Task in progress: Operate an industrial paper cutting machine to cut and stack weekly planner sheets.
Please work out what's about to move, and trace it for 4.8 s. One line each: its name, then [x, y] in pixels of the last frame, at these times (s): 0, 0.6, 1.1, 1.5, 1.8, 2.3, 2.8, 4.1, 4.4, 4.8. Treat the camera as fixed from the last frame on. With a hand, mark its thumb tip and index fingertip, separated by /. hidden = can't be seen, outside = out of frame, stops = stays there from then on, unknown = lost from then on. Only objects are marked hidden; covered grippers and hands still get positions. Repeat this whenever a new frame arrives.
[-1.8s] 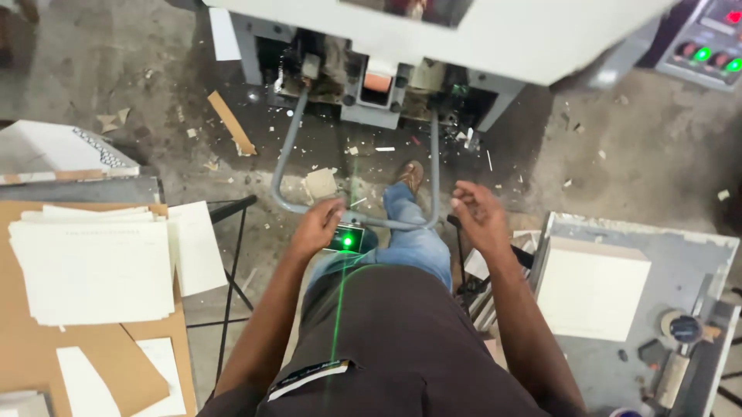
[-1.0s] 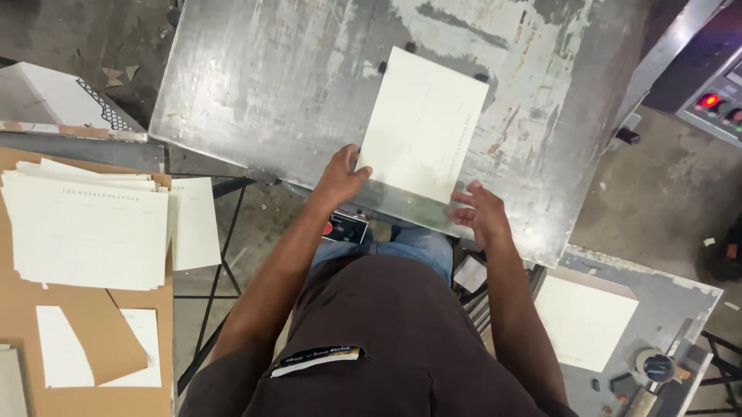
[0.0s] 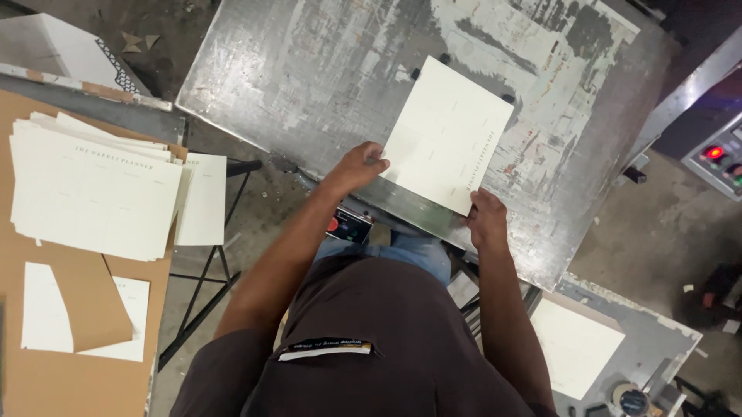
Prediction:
white weekly planner sheets: [446, 136] [407, 170] [134, 171] [88, 205] [97, 195] stops
white weekly planner sheets: [573, 347] [573, 347] [573, 347] [573, 347] [573, 347] [573, 347] [593, 326] [448, 169] [429, 170] [447, 168]
left hand: [386, 163]/[380, 151] [369, 179]/[372, 169] [179, 204]/[166, 202] [117, 240]/[120, 247] [130, 219]/[130, 228] [217, 213]/[207, 192] [296, 223]/[302, 208] [429, 206]/[428, 221] [408, 212]/[414, 221] [404, 226]/[395, 232]
right hand: [475, 193]/[470, 189] [450, 223]/[447, 214] [444, 219]/[442, 210] [447, 234]/[448, 226] [505, 258]/[509, 255] [540, 293]/[580, 285] [551, 296]/[575, 282] [441, 236]/[443, 230] [449, 242]/[454, 244] [477, 206]/[491, 190]

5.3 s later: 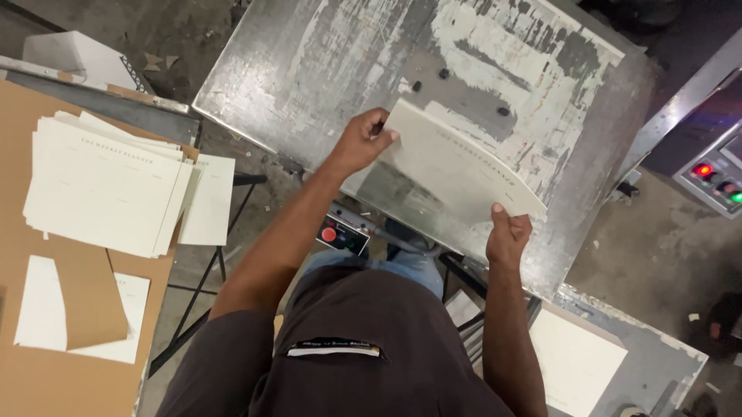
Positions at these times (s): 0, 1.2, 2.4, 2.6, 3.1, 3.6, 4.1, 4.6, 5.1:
white weekly planner sheets: [452, 174] [448, 178] [445, 143] [445, 142] [446, 143] [443, 147] [449, 140] stops
left hand: [395, 136]/[393, 128] [386, 165]/[389, 154] [386, 169]/[386, 152] [385, 170]/[387, 153] [383, 182]/[383, 152] [380, 184]/[379, 156] [360, 259]/[363, 256] [357, 263]/[362, 251] [349, 259]/[351, 252]
right hand: [495, 205]/[504, 191] [509, 207]/[511, 193] [465, 198]/[466, 189] [470, 191]/[480, 178] [473, 188]/[477, 178] [471, 187]/[484, 170] [475, 177]/[484, 169] [475, 172]/[485, 167] [511, 121]/[537, 99]

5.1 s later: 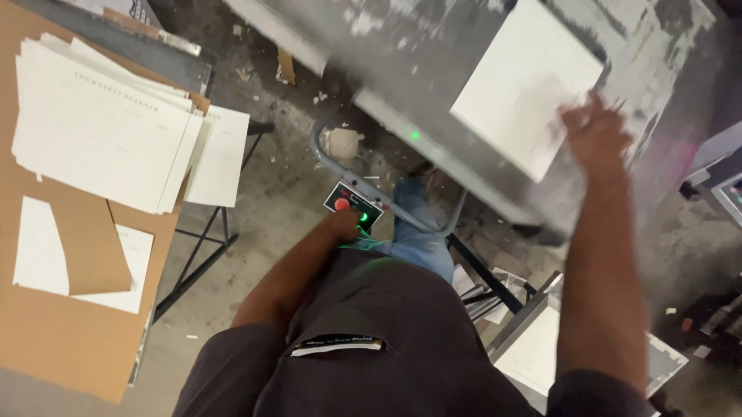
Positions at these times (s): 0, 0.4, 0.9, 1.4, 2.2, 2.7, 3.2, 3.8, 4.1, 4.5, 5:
white weekly planner sheets: [527, 89] hidden hidden hidden [482, 139] [477, 141] [480, 141] [432, 159] [332, 107] [121, 127] [101, 131]
left hand: [357, 232]/[359, 224] [323, 213]/[324, 207] [317, 210]/[320, 203] [358, 203]/[361, 200] [412, 160]/[406, 134] [411, 156]/[404, 140] [413, 155]/[409, 147] [388, 161]/[391, 148] [288, 147]/[286, 135] [129, 173]/[117, 168] [119, 179]/[102, 184]
right hand: [560, 113]/[593, 93] [563, 152]/[578, 132] [462, 281]/[467, 276] [476, 252]/[478, 243] [530, 217]/[512, 212] [507, 205]/[490, 209] [495, 203]/[492, 195] [463, 217]/[460, 208] [465, 219]/[464, 207] [472, 218]/[470, 208] [480, 229]/[483, 220]

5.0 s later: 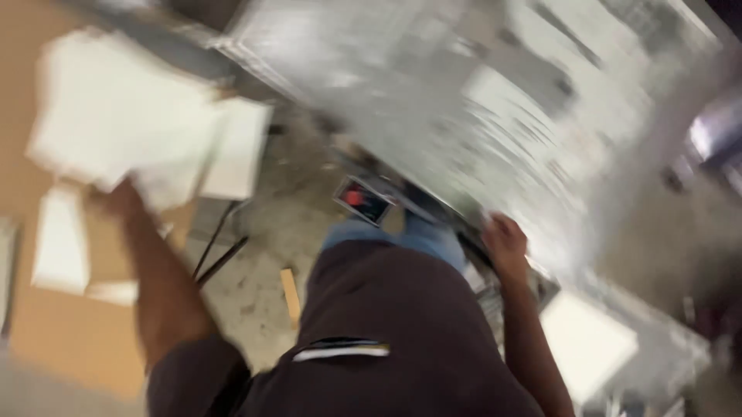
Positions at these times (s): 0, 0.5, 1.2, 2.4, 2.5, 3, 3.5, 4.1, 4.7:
white weekly planner sheets: [586, 342] [586, 342] [660, 375] [624, 364] [678, 361] [500, 179] [505, 185] [521, 184] [520, 192]
left hand: [136, 171]/[120, 175] [302, 176]/[307, 164] [321, 195]/[325, 186] [367, 203]/[364, 206] [399, 206]/[397, 209] [442, 205]/[443, 216] [446, 220]/[446, 230] [460, 117]/[457, 111] [448, 154]/[452, 146]
right hand: [490, 227]/[493, 219] [563, 313]/[578, 315] [562, 321]/[592, 312] [611, 363]/[613, 368] [631, 356]/[638, 361] [452, 239]/[459, 233] [509, 229]/[517, 215] [545, 225]/[548, 212] [536, 219]/[550, 210]

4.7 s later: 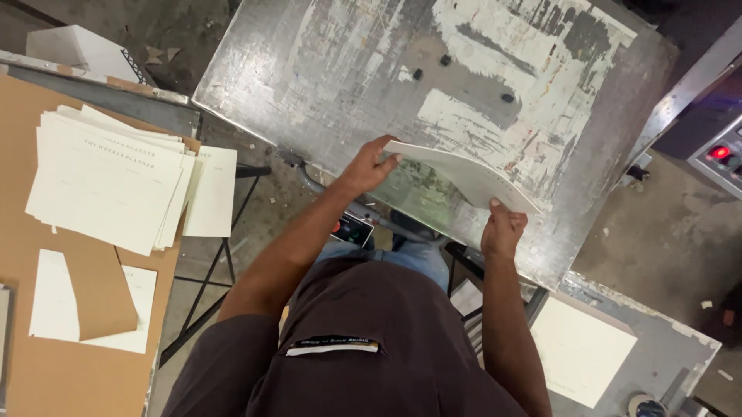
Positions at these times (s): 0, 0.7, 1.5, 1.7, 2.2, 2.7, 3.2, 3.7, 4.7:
white weekly planner sheets: [461, 176] [455, 177] [453, 146] [447, 141] [446, 138] [444, 138] [441, 135] [448, 120] [448, 120]
left hand: [399, 156]/[402, 148] [383, 160]/[392, 150] [394, 183]/[392, 176] [387, 174]/[389, 165] [385, 172]/[386, 154] [383, 179]/[380, 150] [368, 179]/[362, 150] [358, 246]/[360, 241] [340, 238]/[341, 227]
right hand: [495, 201]/[507, 189] [517, 200]/[517, 189] [473, 204]/[470, 199] [467, 200]/[464, 195] [473, 184]/[478, 173] [474, 180]/[481, 168] [476, 174]/[491, 162] [466, 166]/[486, 159] [500, 126]/[521, 123]

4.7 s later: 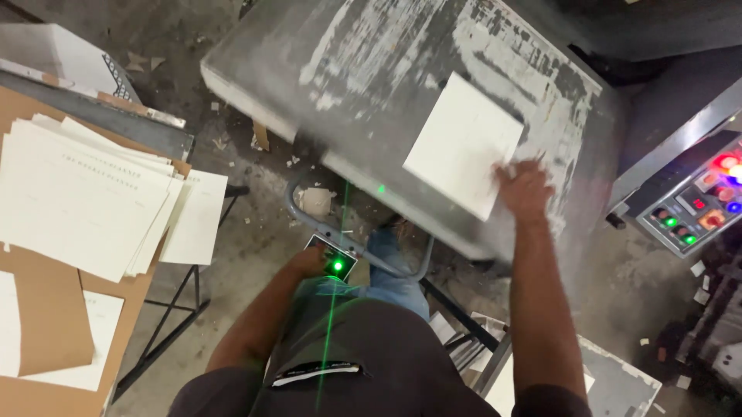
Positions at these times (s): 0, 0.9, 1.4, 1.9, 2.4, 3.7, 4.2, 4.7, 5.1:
white weekly planner sheets: [464, 147] [464, 147] [464, 147] [464, 147] [444, 175] [427, 195] [372, 177] [113, 182] [106, 188]
left hand: [327, 261]/[330, 249] [290, 252]/[291, 245] [323, 253]/[323, 254] [367, 236]/[375, 225] [388, 204]/[382, 178] [378, 198]/[374, 196] [323, 197]/[324, 186] [118, 233]/[103, 229] [75, 279]/[54, 276]
right hand: [497, 169]/[515, 168] [443, 328]/[448, 329] [446, 284]/[447, 280] [471, 251]/[472, 243] [473, 240]/[467, 239] [452, 249]/[448, 243] [437, 255]/[435, 247] [444, 256]/[444, 247] [454, 266]/[455, 259]

